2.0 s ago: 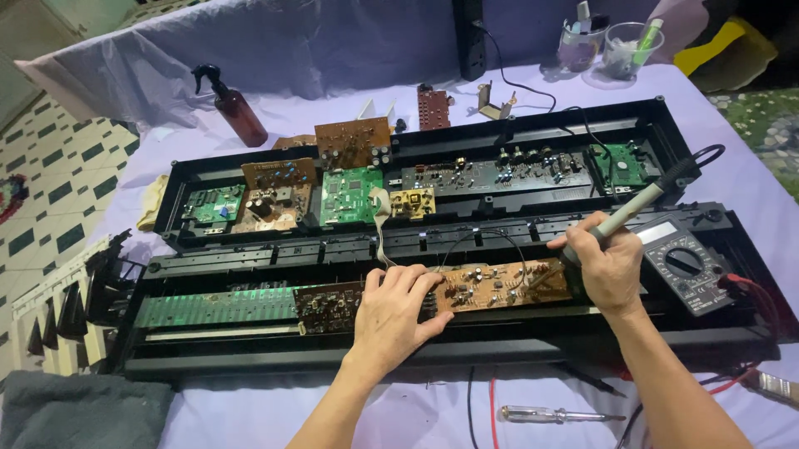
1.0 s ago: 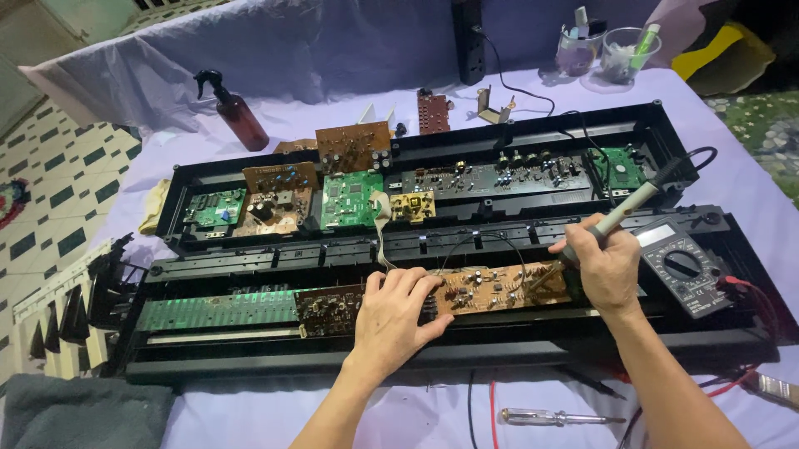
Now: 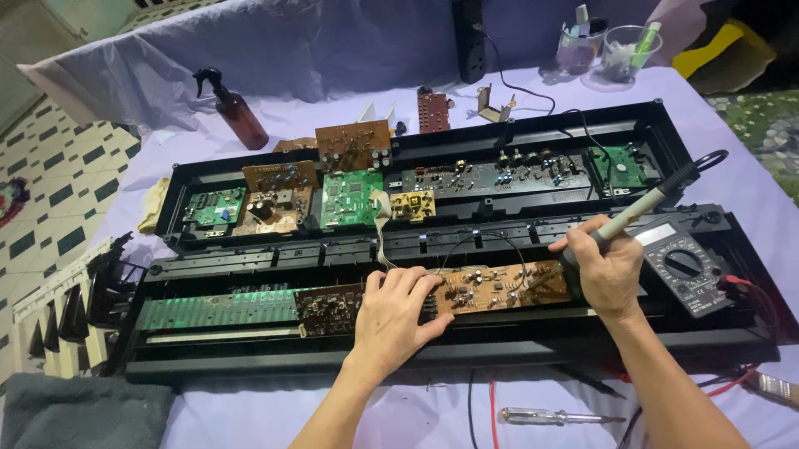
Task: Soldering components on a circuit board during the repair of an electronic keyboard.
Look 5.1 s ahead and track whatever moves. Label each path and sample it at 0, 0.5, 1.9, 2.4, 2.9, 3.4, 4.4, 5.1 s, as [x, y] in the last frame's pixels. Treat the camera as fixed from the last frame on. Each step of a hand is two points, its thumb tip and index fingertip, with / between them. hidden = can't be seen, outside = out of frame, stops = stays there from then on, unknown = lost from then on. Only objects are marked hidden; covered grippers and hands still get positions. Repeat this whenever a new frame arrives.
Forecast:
right hand: [573, 228]/[570, 246] [570, 225]/[563, 248] [585, 223]/[588, 237] [584, 223]/[587, 244] [584, 222]/[567, 243] [585, 223]/[587, 237] [583, 223]/[566, 245] [582, 226]/[582, 250]

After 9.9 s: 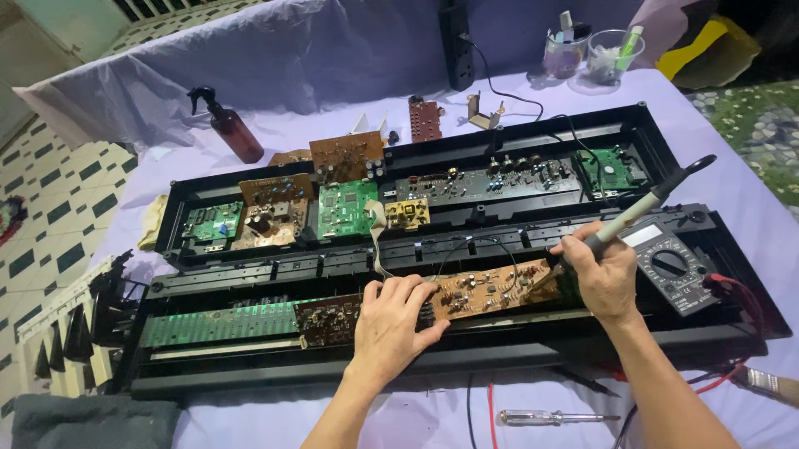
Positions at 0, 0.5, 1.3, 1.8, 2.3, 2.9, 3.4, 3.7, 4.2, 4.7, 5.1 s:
grey soldering iron: [612, 228] [616, 227] [617, 227] [621, 228] [614, 229] [615, 227] [607, 233] [603, 234] [562, 255] [539, 262] [541, 268]
right hand: [568, 238]/[567, 249] [573, 234]/[569, 248] [575, 234]/[573, 247] [577, 235]/[576, 247] [571, 235]/[565, 250] [574, 233]/[567, 250] [560, 240]/[561, 247] [553, 242]/[558, 250] [522, 264]/[522, 260] [499, 277]/[497, 267] [499, 279]/[499, 269]

